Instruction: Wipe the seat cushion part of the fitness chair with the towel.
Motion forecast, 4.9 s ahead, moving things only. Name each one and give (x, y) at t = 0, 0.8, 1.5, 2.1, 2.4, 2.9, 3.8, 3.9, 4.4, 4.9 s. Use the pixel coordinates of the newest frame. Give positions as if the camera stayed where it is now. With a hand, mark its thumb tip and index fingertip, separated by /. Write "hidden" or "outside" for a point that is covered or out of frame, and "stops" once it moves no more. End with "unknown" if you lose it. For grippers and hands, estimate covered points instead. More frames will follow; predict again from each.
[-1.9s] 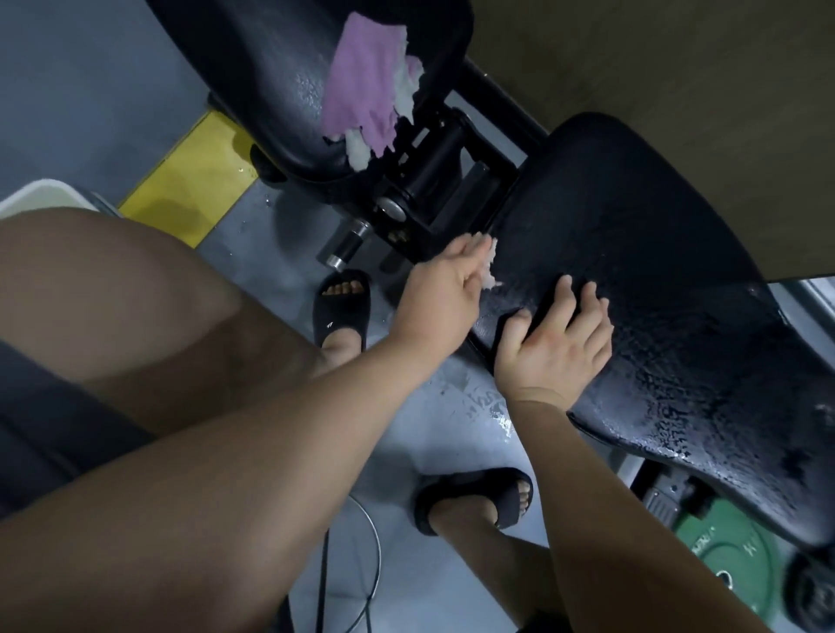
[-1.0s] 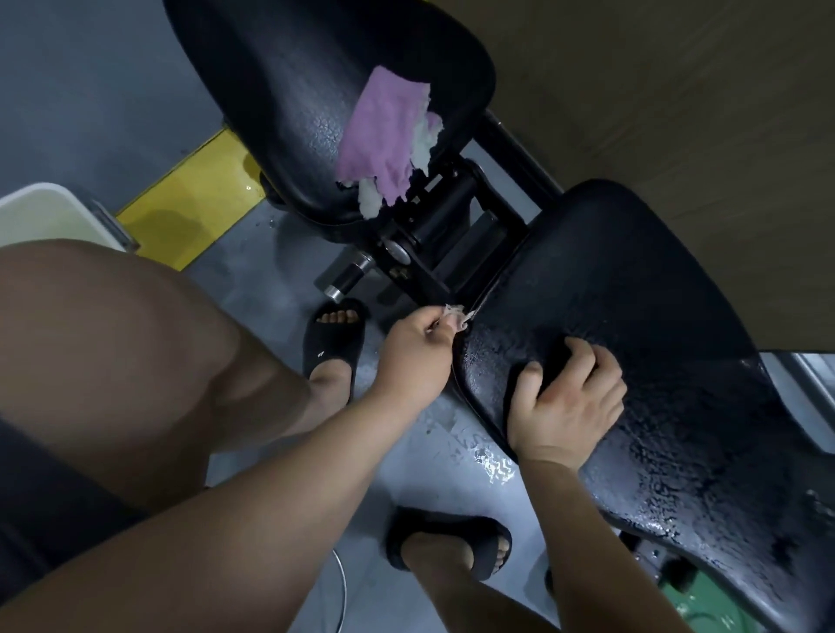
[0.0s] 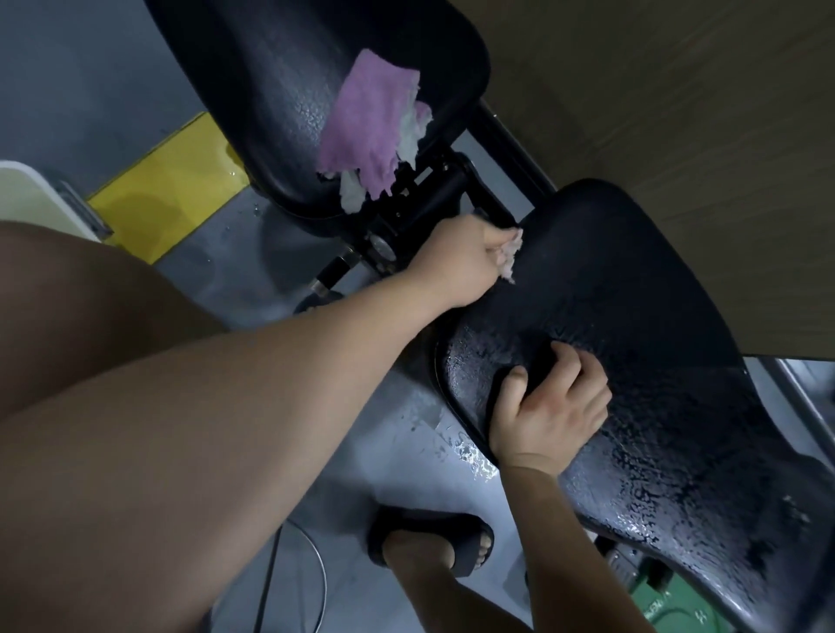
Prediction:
small whitish crumpled cloth: (509, 256) (491, 263) (548, 195) (527, 224) (461, 305) (529, 226) hidden hidden hidden (672, 240)
left hand: (496, 254)/(510, 234) (481, 259)/(492, 244) (530, 187)/(536, 205) (515, 220)/(530, 207) (441, 303)/(467, 283) (512, 221)/(534, 203) (628, 187)/(602, 204) (644, 201)/(617, 206) (681, 241)/(657, 243) (671, 233)/(654, 237)

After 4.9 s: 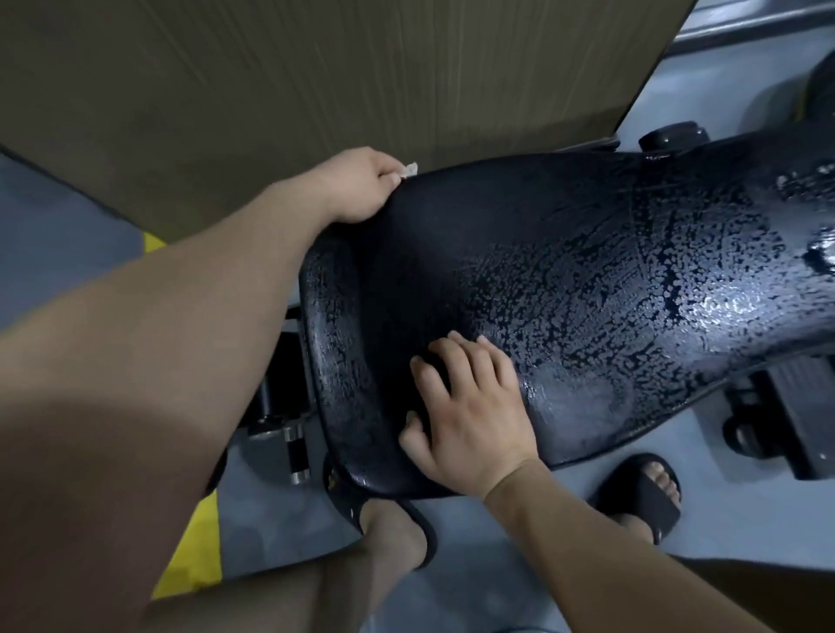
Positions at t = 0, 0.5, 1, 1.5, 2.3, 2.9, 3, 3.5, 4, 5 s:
small whitish crumpled cloth: (410, 171) (414, 169) (491, 165) (547, 160) (634, 152) (643, 158) (644, 159) (651, 164) (608, 159) (528, 150)
left hand: (396, 174)/(403, 180) (407, 165)/(409, 175) (467, 157)/(497, 154) (537, 138)/(528, 142) (646, 139)/(613, 160) (662, 140)/(623, 159) (640, 140)/(609, 158) (675, 147)/(638, 169) (648, 137)/(612, 165) (534, 131)/(509, 167)
right hand: (419, 415)/(428, 365) (585, 346)/(592, 290) (590, 346)/(599, 283) (589, 346)/(600, 282) (588, 351)/(599, 285) stops

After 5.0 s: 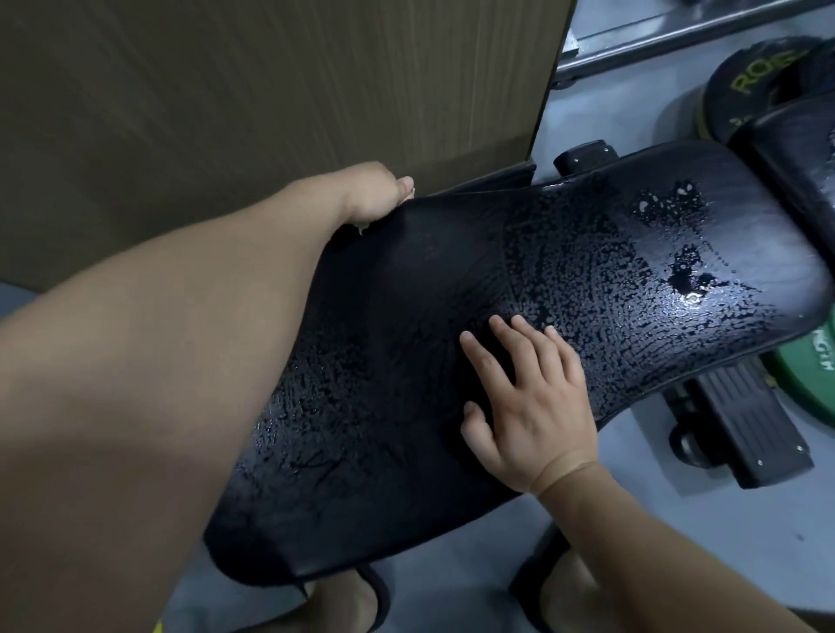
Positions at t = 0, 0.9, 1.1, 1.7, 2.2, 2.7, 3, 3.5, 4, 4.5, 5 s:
small whitish crumpled cloth: (407, 194) (288, 226) (264, 242) (180, 295) (182, 486) outside outside (668, 510) (664, 403) (582, 447) (556, 486)
left hand: (407, 177)/(393, 212) (272, 211)/(271, 229) (198, 262)/(200, 296) (170, 286)/(181, 323) (184, 493)/(197, 521) (109, 627)/outside outside (647, 428)/(663, 441) (591, 371)/(600, 325) (584, 366)/(591, 320) (581, 366)/(591, 321)
right hand: (473, 401)/(474, 332) (369, 437)/(385, 372) (369, 431)/(385, 368) (371, 432)/(387, 369) (370, 440)/(384, 376) (374, 576)/(372, 536) outside (678, 495)/(688, 505) (666, 405)/(666, 405) (578, 447)/(575, 453) (561, 476)/(568, 499)

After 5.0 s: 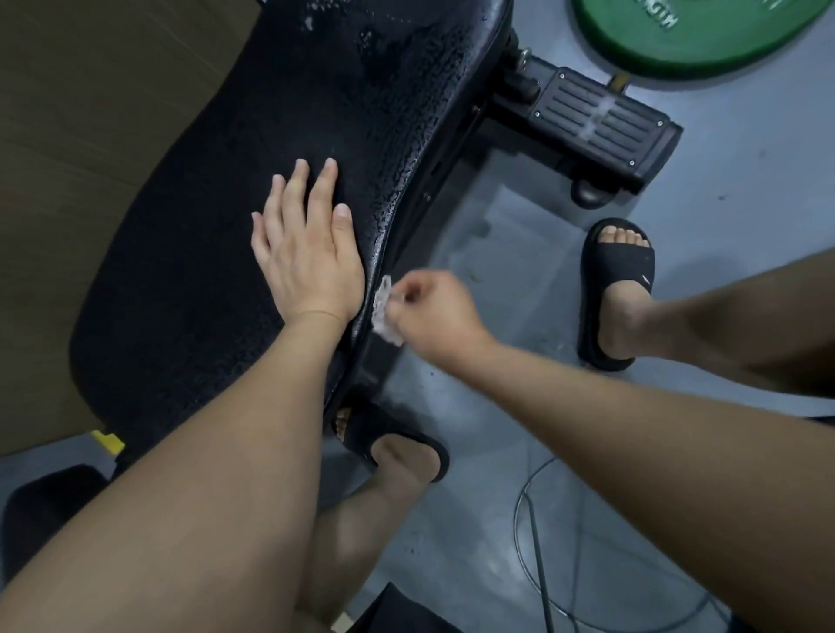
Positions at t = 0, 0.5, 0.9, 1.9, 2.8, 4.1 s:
small whitish crumpled cloth: (386, 311) (377, 339) (419, 191) (434, 160) (500, 49) (441, 172)
left hand: (336, 207)/(324, 163) (335, 207)/(322, 163) (333, 207)/(322, 163) (331, 206)/(321, 162) (337, 134)/(321, 104) (331, 131)/(312, 96)
right hand: (393, 301)/(394, 314) (384, 320)/(379, 335) (425, 190)/(423, 196) (442, 159)/(433, 166) (513, 48)/(509, 51) (439, 186)/(438, 177)

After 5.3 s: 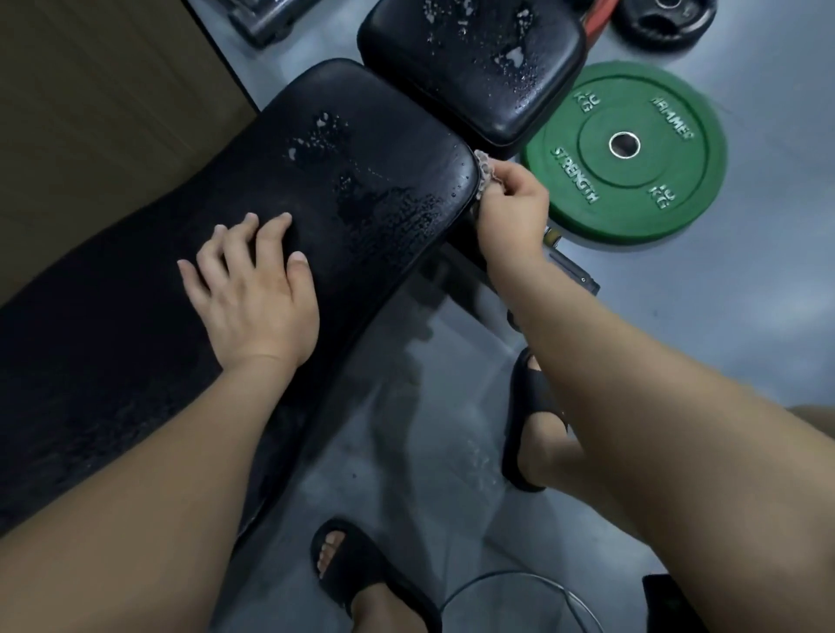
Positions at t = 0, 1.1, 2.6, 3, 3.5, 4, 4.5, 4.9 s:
small whitish crumpled cloth: (483, 174) (276, 86) (168, 171) (199, 150) (254, 104) (290, 80) (325, 56) (323, 70)
right hand: (489, 180)/(472, 168) (279, 74)/(293, 87) (170, 169)/(176, 174) (192, 149)/(199, 158) (247, 103)/(257, 110) (268, 87)/(283, 90) (338, 47)/(335, 41) (344, 74)/(332, 63)

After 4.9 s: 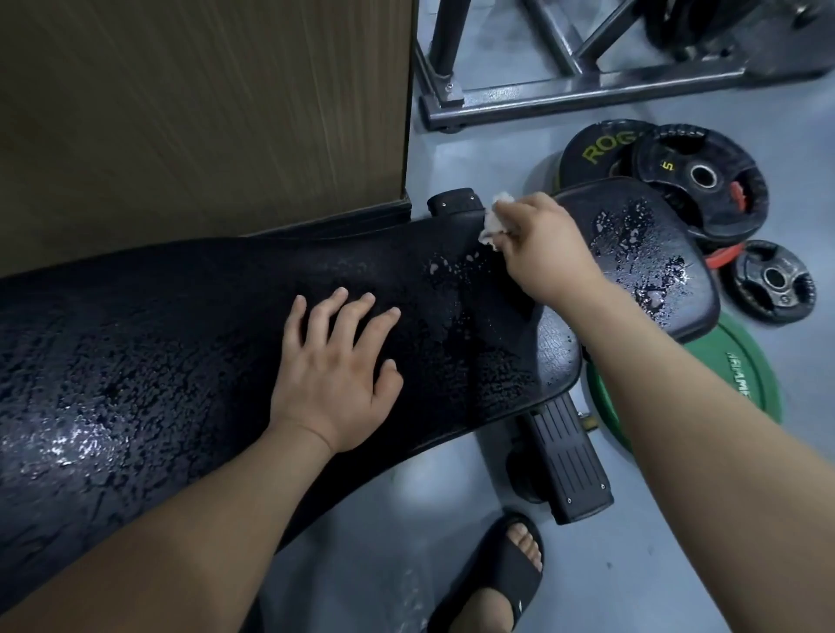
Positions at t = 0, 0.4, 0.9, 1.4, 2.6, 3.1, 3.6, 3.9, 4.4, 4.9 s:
small whitish crumpled cloth: (494, 221) (390, 229) (421, 227) (486, 229) (400, 286) (410, 250) (501, 224) (472, 284) (468, 314) (438, 274)
left hand: (389, 360)/(385, 312) (386, 361)/(382, 315) (387, 361)/(381, 316) (387, 360)/(382, 311) (385, 359)/(379, 313) (385, 355)/(380, 309) (385, 354)/(383, 307) (384, 354)/(381, 308) (381, 353)/(380, 309) (379, 353)/(367, 322)
right hand: (510, 234)/(503, 218) (414, 253)/(397, 249) (432, 228)/(418, 227) (502, 220)/(502, 212) (415, 315)/(399, 289) (427, 266)/(400, 242) (507, 232)/(495, 208) (483, 302)/(465, 283) (482, 329)/(452, 311) (456, 285)/(430, 266)

